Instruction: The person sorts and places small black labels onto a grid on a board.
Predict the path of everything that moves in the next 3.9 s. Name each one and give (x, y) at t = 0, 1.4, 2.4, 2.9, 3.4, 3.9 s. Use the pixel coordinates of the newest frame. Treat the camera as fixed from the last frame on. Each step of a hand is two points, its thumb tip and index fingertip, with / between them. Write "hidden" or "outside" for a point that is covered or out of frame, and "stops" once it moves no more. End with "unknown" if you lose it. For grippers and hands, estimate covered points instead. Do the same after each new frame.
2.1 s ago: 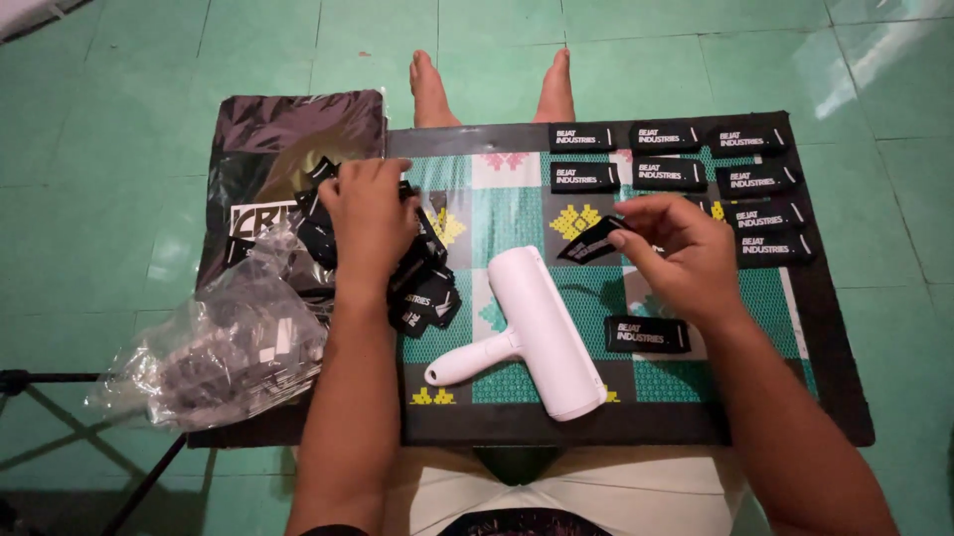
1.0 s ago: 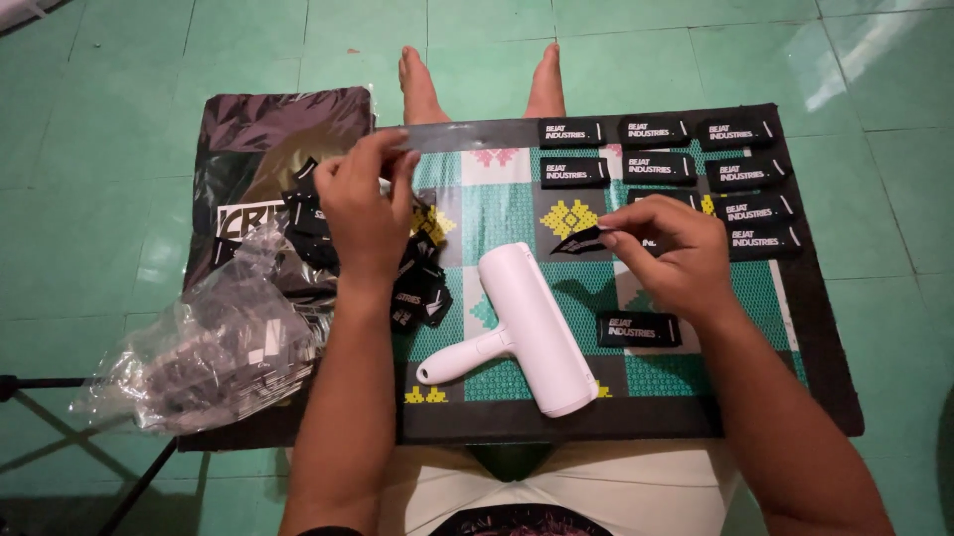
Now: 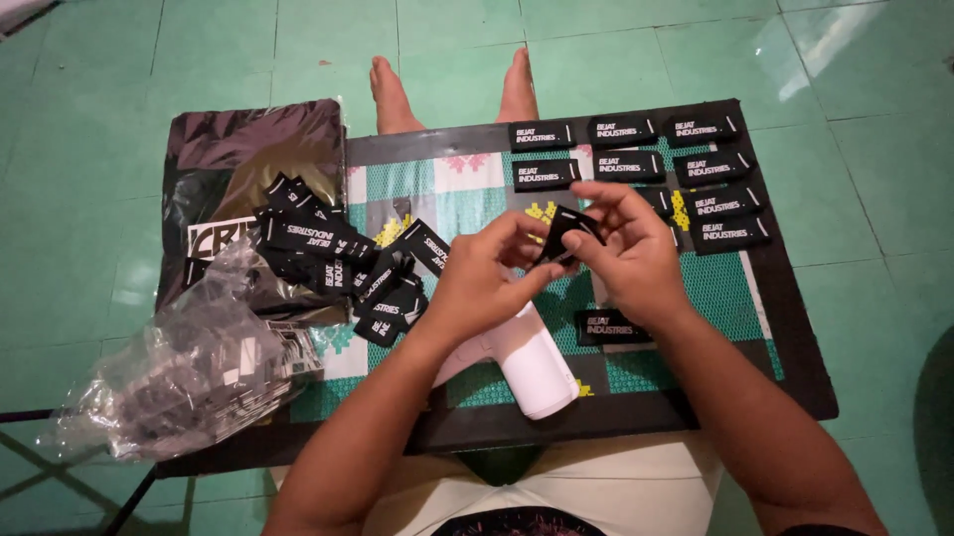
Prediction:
black BEJAT INDUSTRIES label: (566, 235) (558, 251) (582, 213) stops
left hand: (554, 270)/(545, 232) (546, 250)/(547, 250) (769, 393)/(742, 377) (749, 422)/(746, 415) (766, 414)/(734, 394) (755, 414)/(755, 380)
right hand: (568, 236)/(583, 185) (576, 233)/(583, 239) (582, 209)/(601, 209) stops

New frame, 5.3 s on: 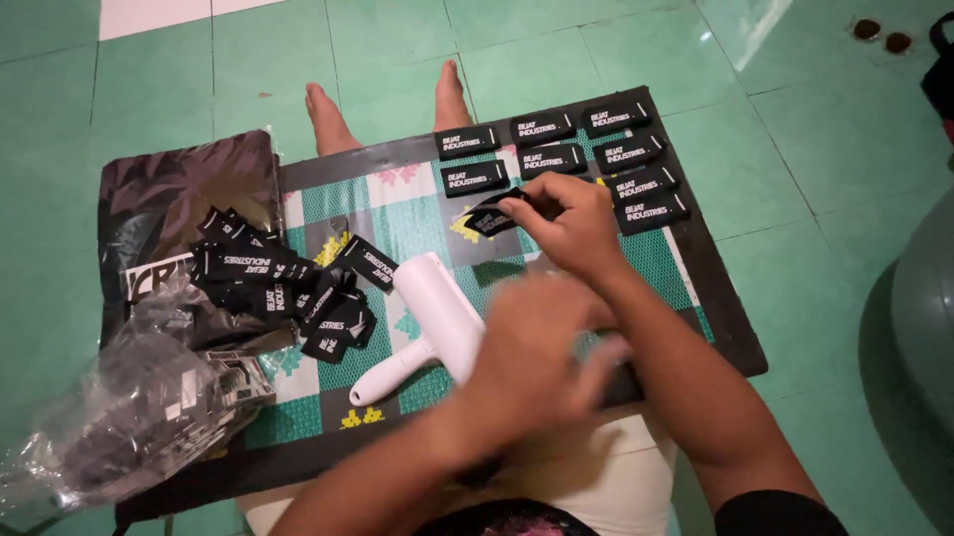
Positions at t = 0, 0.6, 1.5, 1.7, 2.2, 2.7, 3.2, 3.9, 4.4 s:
black BEJAT INDUSTRIES label: (496, 214) (489, 224) (487, 232) (487, 226) stops
left hand: (623, 343)/(606, 324) (470, 221)/(470, 229) (470, 229)/(479, 232) (467, 226)/(473, 229) (472, 231)/(473, 235) (467, 226)/(471, 235) (468, 222)/(472, 234) (472, 230)/(469, 239) (476, 234)/(470, 238)
right hand: (506, 200)/(528, 210) (506, 221)/(516, 220) (503, 205)/(512, 226) (497, 236)/(509, 218) (503, 208)/(511, 221) (503, 211)/(510, 221) (500, 208)/(507, 227) (503, 217)/(509, 214) (506, 207)/(513, 219)

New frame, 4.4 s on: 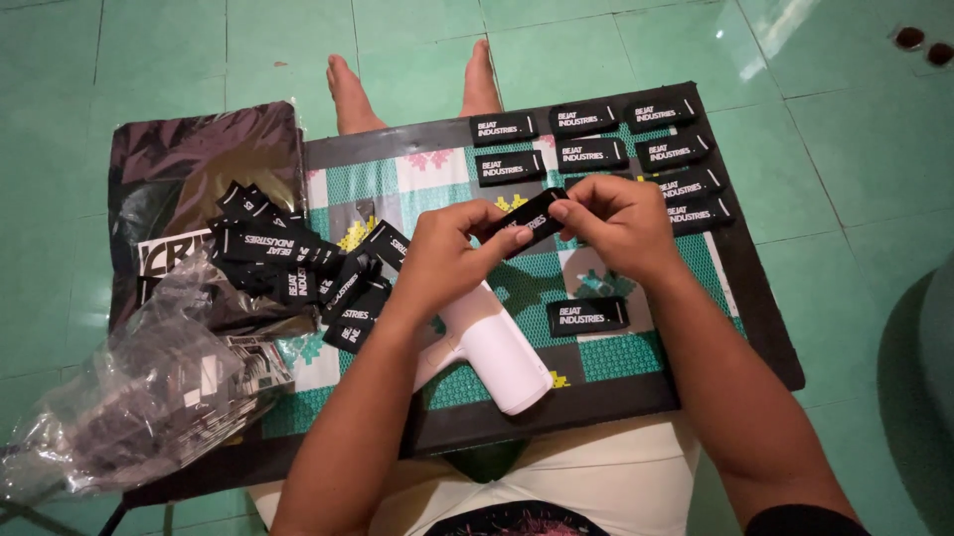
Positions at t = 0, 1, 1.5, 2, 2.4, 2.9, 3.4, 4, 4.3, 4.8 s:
black BEJAT INDUSTRIES label: (526, 223) (531, 223) (541, 227) (594, 280) (593, 312) (593, 313) (591, 313) (598, 313) (594, 315) (587, 315)
left hand: (522, 231)/(514, 234) (519, 234)/(509, 240) (522, 226)/(518, 241) (567, 274)/(558, 278) (560, 303)/(551, 298) (546, 335)/(549, 293) (552, 319)/(547, 312) (545, 320)/(550, 315) (542, 322)/(549, 315) (538, 326)/(546, 291)
right hand: (554, 204)/(559, 217) (558, 202)/(558, 212) (572, 204)/(575, 204) (634, 275)/(628, 275) (629, 309)/(629, 299) (618, 336)/(627, 297) (615, 333)/(621, 313) (630, 330)/(636, 311) (623, 332)/(629, 313) (617, 339)/(620, 311)

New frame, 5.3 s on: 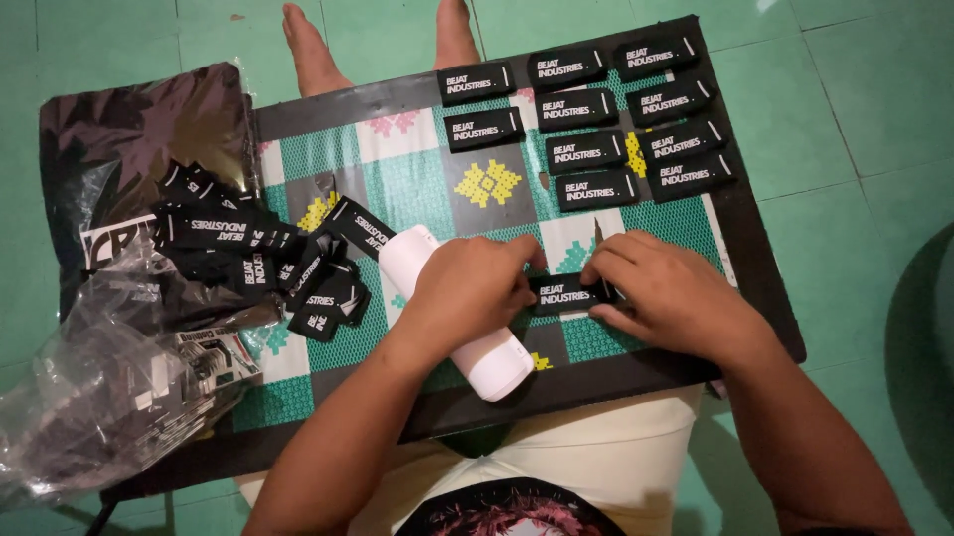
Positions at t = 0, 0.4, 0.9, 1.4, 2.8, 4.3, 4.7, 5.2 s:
black BEJAT INDUSTRIES label: (568, 293) (568, 294) (568, 294) (528, 272) (503, 254) (514, 257) stops
left hand: (524, 300)/(530, 268) (517, 303)/(528, 293) (526, 297)/(532, 297) (498, 283)/(500, 282) (485, 261)/(483, 261) stops
right hand: (597, 312)/(599, 284) (598, 314)/(600, 283) (598, 313)/(598, 280) (600, 313)/(600, 284) (566, 312)/(528, 297) (577, 318)/(556, 267) (589, 312)/(574, 266) (605, 308)/(584, 256)

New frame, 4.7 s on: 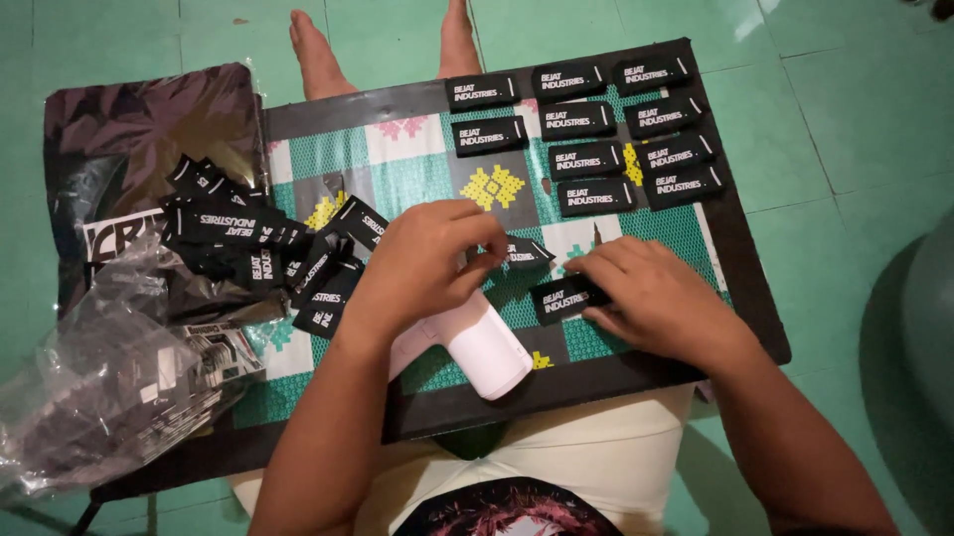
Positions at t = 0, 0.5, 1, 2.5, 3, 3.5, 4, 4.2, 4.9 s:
black BEJAT INDUSTRIES label: (519, 253) (518, 254) (516, 252) (571, 288) stops
left hand: (494, 262)/(495, 259) (495, 259)/(497, 258) (494, 257)/(495, 256) (528, 290)/(529, 279) (539, 296)/(552, 270) (540, 299)/(550, 283) (543, 318)/(555, 281) (540, 316)/(552, 286) (532, 308)/(537, 294)
right hand: (588, 313)/(574, 268) (603, 309)/(584, 258) (578, 316)/(566, 264) (600, 281)/(593, 278) (601, 285)/(598, 281) (607, 308)/(610, 290) (598, 311)/(606, 295) (595, 309)/(604, 293) (605, 310)/(610, 295)

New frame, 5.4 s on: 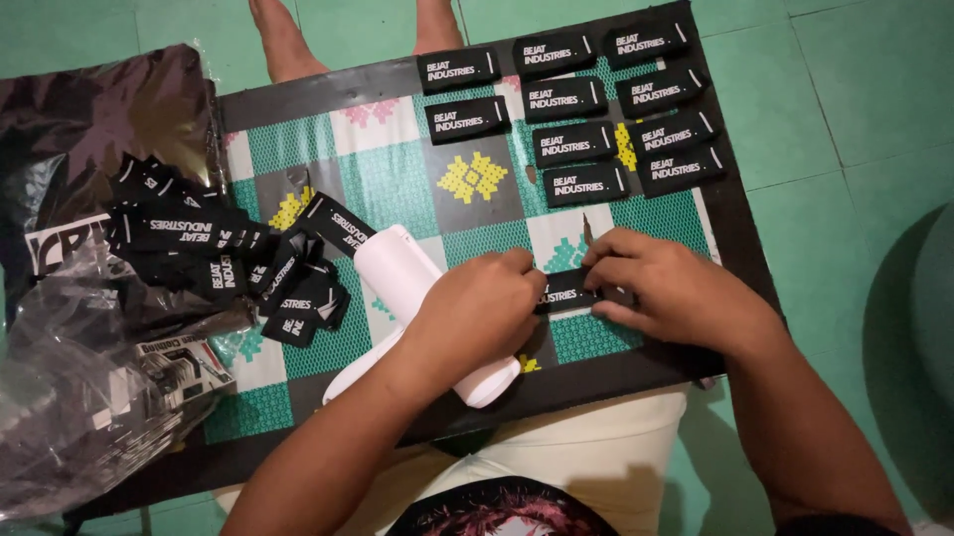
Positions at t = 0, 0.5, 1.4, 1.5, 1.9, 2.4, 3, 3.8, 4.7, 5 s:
left hand: (520, 318)/(529, 290) (531, 320)/(539, 283) (511, 328)/(513, 292) (510, 326)/(508, 286) (530, 319)/(535, 288) (529, 307)/(537, 284) (526, 316)/(535, 286) (541, 311)/(548, 286) stops

